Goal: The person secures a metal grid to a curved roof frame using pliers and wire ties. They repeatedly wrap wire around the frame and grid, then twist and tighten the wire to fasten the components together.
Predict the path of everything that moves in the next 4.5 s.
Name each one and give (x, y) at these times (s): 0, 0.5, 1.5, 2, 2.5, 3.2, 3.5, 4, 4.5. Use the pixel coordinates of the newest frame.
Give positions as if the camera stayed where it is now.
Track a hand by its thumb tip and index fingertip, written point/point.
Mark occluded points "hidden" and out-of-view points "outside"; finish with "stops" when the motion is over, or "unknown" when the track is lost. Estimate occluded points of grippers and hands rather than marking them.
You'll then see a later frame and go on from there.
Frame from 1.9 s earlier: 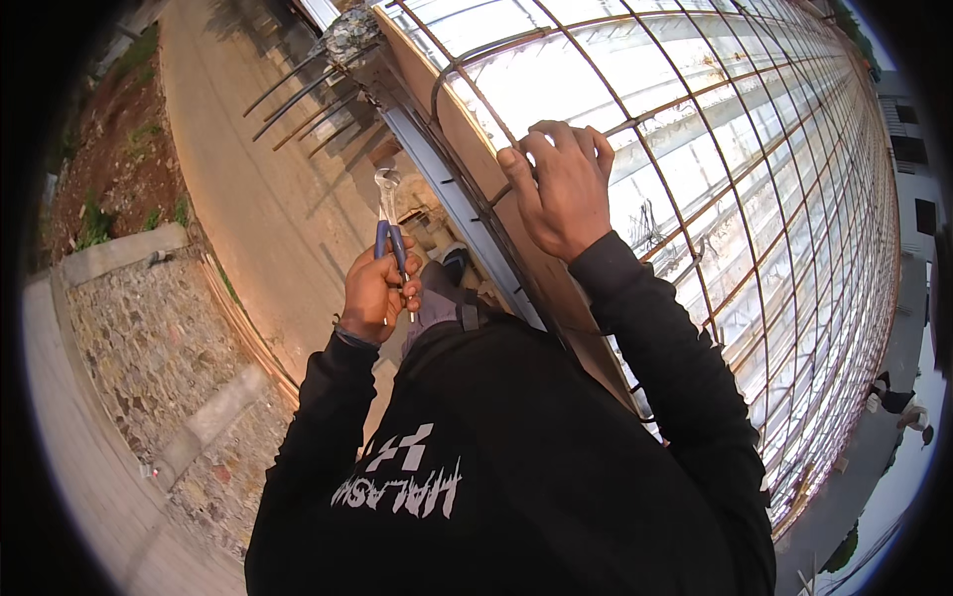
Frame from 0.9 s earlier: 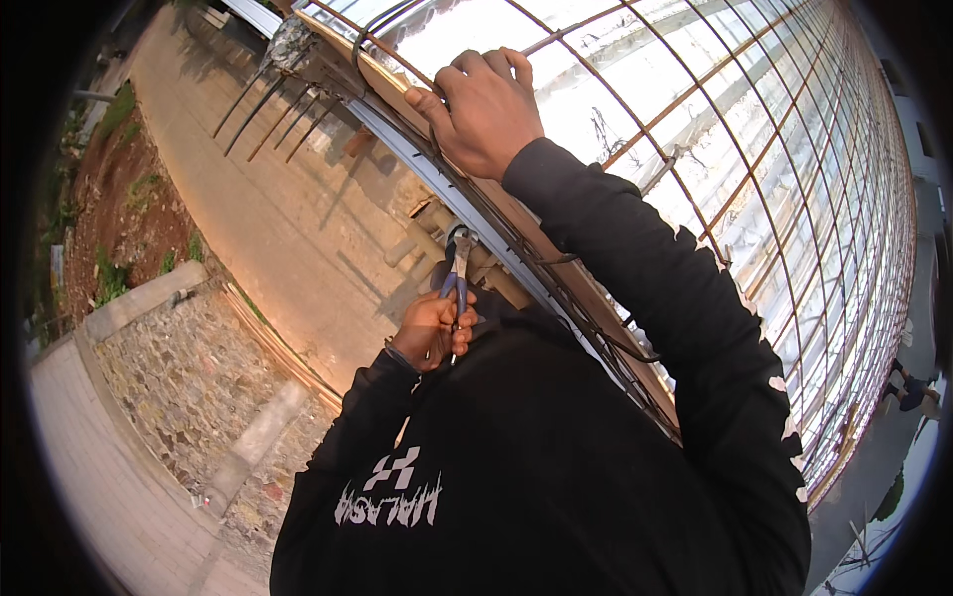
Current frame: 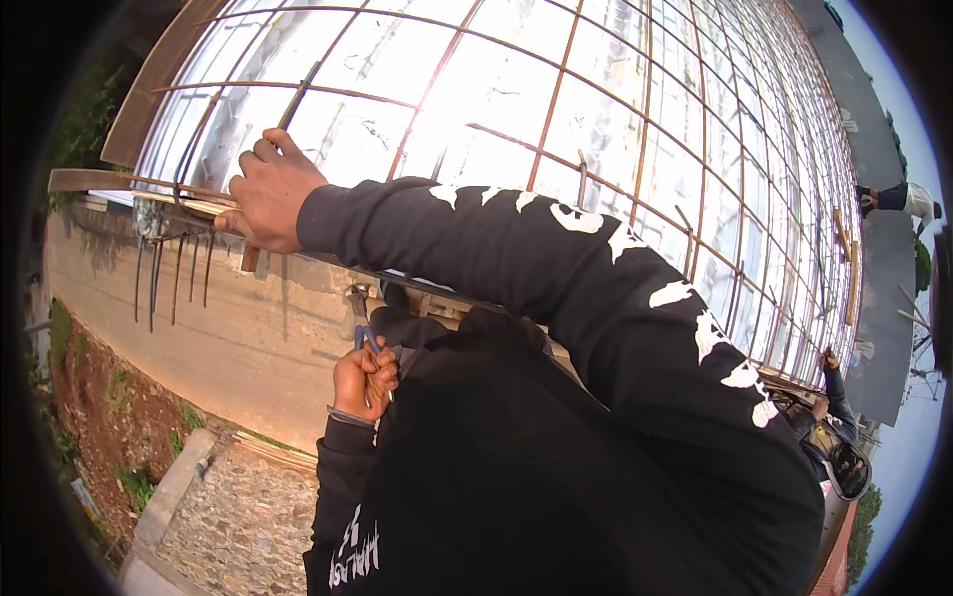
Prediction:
blue-handled pliers: (363, 328) (394, 303) (546, 192) (753, 340) (718, 325) (698, 305) (701, 308) (715, 309) (730, 297)
left hand: (371, 363)/(379, 342) (288, 243)/(308, 238) (413, 236)/(434, 175) (412, 197)/(391, 171) (412, 212)/(389, 206) (397, 206)/(369, 207) (392, 201)/(360, 210) (389, 203)/(359, 212) (402, 201)/(371, 204)
right hand: (225, 224)/(256, 192) (171, 185)/(201, 176) (493, 268)/(494, 240) (722, 334)/(722, 310) (702, 315)/(703, 329) (679, 312)/(692, 316) (677, 312)/(689, 311) (684, 312)/(693, 318) (710, 293)/(704, 301)

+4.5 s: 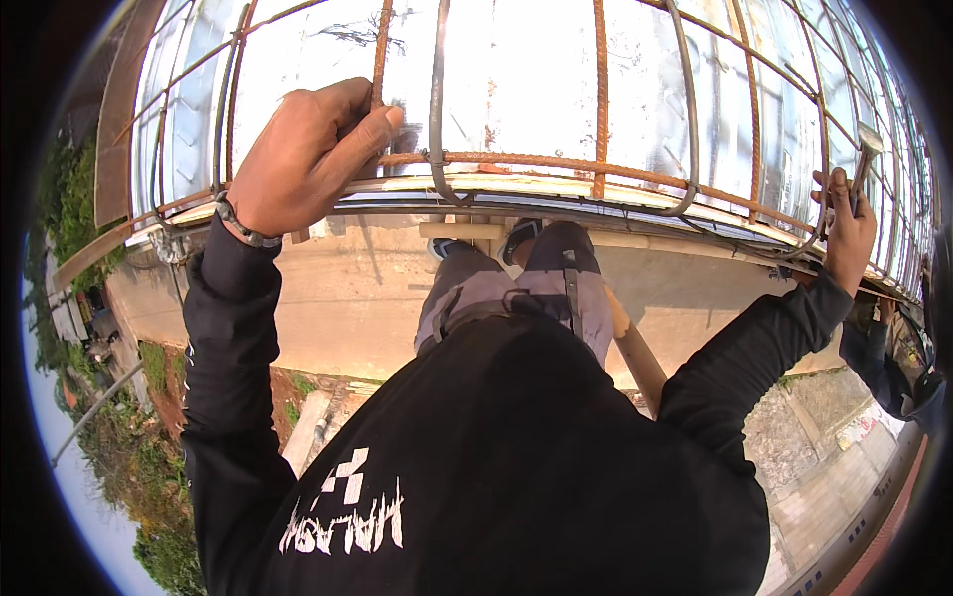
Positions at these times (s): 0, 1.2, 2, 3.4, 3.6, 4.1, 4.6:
blue-handled pliers: (859, 179) (303, 272) (308, 296) (377, 290) (458, 259) (571, 272) (561, 268)
left hand: (396, 116)/(364, 137) (420, 108)/(407, 112) (425, 114)/(409, 102) (415, 89)/(413, 110) (406, 102)/(407, 107) (382, 96)/(373, 127) (370, 98)/(354, 132)
right hand: (838, 172)/(829, 181) (315, 295)/(307, 302) (291, 304)/(295, 298) (391, 320)/(394, 314) (455, 280)/(467, 283) (539, 285)/(551, 287) (533, 285)/(542, 294)

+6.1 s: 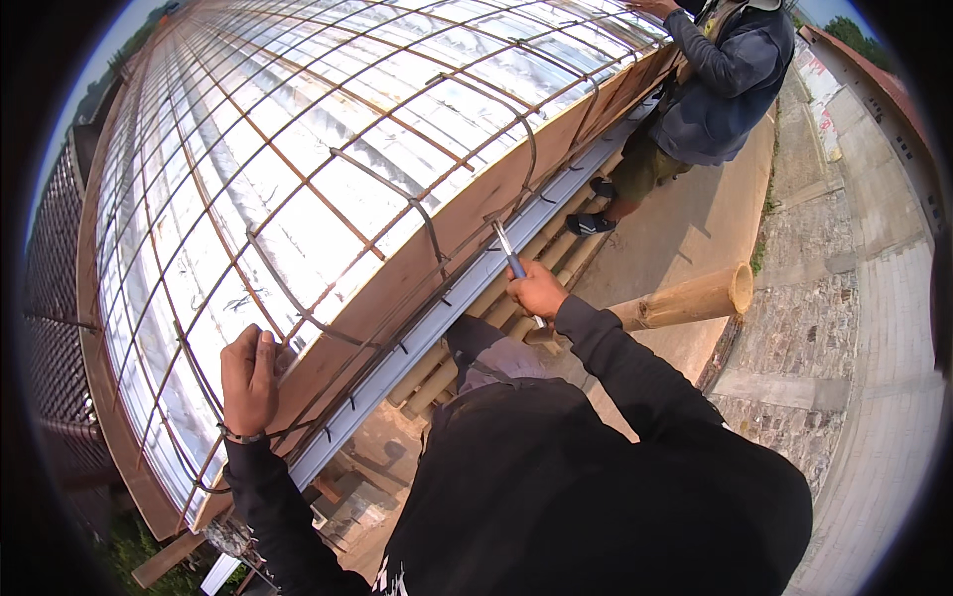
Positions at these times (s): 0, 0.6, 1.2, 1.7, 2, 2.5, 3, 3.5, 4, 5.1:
blue-handled pliers: (512, 259) (527, 281) (558, 258) (567, 232) (562, 233) (496, 294) (490, 271) (533, 327) (494, 340) (511, 324)
left hand: (262, 329)/(272, 358) (256, 346)/(261, 348) (265, 334)/(269, 361) (268, 333)/(272, 355) (269, 335)/(271, 355) (270, 337)/(268, 359) (273, 335)/(271, 355) (280, 339)/(273, 351) (270, 336)/(269, 359) (267, 333)/(267, 359)
right hand: (508, 285)/(508, 279) (524, 303)/(514, 293) (545, 291)/(536, 269) (569, 265)/(558, 246) (572, 268)/(559, 252) (535, 325)/(499, 320) (524, 267)/(499, 289) (517, 334)/(528, 350) (487, 346)/(487, 358) (507, 338)/(503, 335)

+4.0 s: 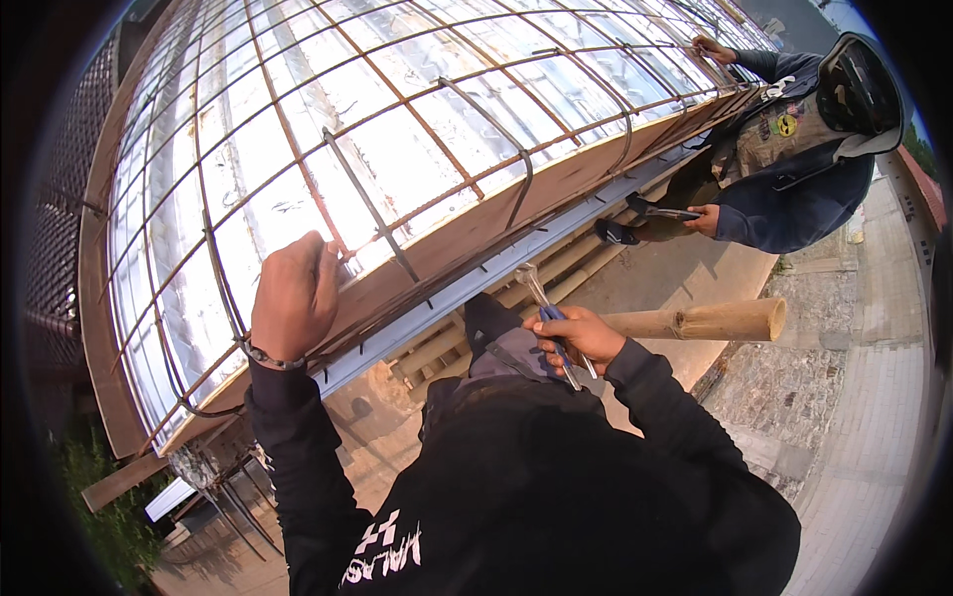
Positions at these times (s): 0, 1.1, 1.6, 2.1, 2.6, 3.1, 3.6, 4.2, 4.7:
blue-handled pliers: (548, 313) (563, 303) (578, 268) (635, 224) (560, 51) (482, 68) (491, 25) (483, 38) (487, 32)
thin wire tie: hidden hidden hidden hidden hidden hidden hidden (271, 231) (255, 216)
left hand: (331, 246)/(320, 271) (328, 242)/(314, 271) (327, 241)/(318, 266) (331, 241)/(327, 265) (336, 238)/(331, 261) (306, 209)/(293, 171) (289, 194)/(288, 190) (256, 215)/(255, 221) (245, 218)/(253, 219)
right hand: (541, 317)/(536, 329) (557, 315)/(553, 311) (578, 280)/(574, 277) (599, 253)/(594, 239) (565, 76)/(572, 63) (505, 85)/(505, 62) (501, 41)/(508, 20) (491, 57)/(507, 43) (485, 41)/(509, 16)

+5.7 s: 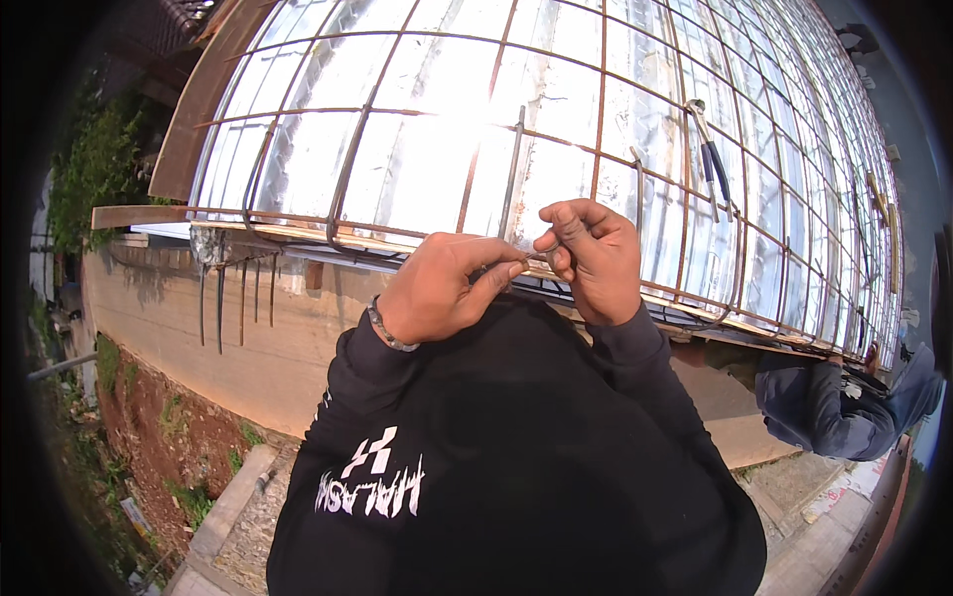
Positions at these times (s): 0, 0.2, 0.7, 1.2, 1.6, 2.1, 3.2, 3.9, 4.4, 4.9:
thin wire tie: (532, 256) (550, 210) (639, 268) (629, 229) (618, 211) (573, 218) (548, 252) (630, 304) (619, 347) (572, 323)
left hand: (514, 265)/(516, 271) (536, 228)/(547, 240) (615, 283)/(607, 276) (618, 217)/(608, 224) (604, 197)/(607, 199) (553, 205)/(560, 210) (519, 225)/(547, 237) (595, 310)/(616, 308) (579, 331)/(577, 304) (577, 336)/(564, 307)
right hand: (568, 207)/(545, 216) (580, 210)/(544, 206) (658, 269)/(675, 241) (630, 249)/(634, 252) (622, 235)/(620, 240) (570, 246)/(572, 251) (551, 252)/(539, 290) (652, 318)/(648, 305) (634, 361)/(620, 354) (579, 309)/(582, 300)

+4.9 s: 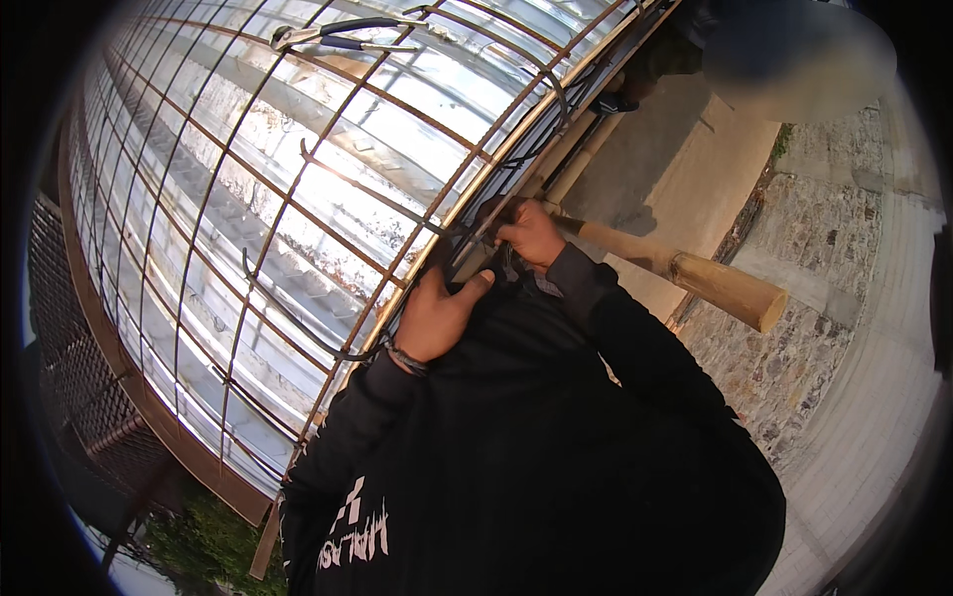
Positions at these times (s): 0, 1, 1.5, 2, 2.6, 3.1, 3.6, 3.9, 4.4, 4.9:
thin wire tie: (499, 241) (485, 244) (478, 246) (473, 246) (473, 251) (473, 252) (473, 252) (475, 253) (479, 247) (480, 247)
left hand: (489, 275)/(464, 259) (463, 280)/(457, 287) (456, 253)/(451, 271) (455, 253)/(448, 268) (450, 260)/(449, 272) (449, 251)/(452, 271) (442, 255)/(447, 256) (450, 262)/(460, 262) (439, 260)/(455, 259) (456, 253)/(458, 262)

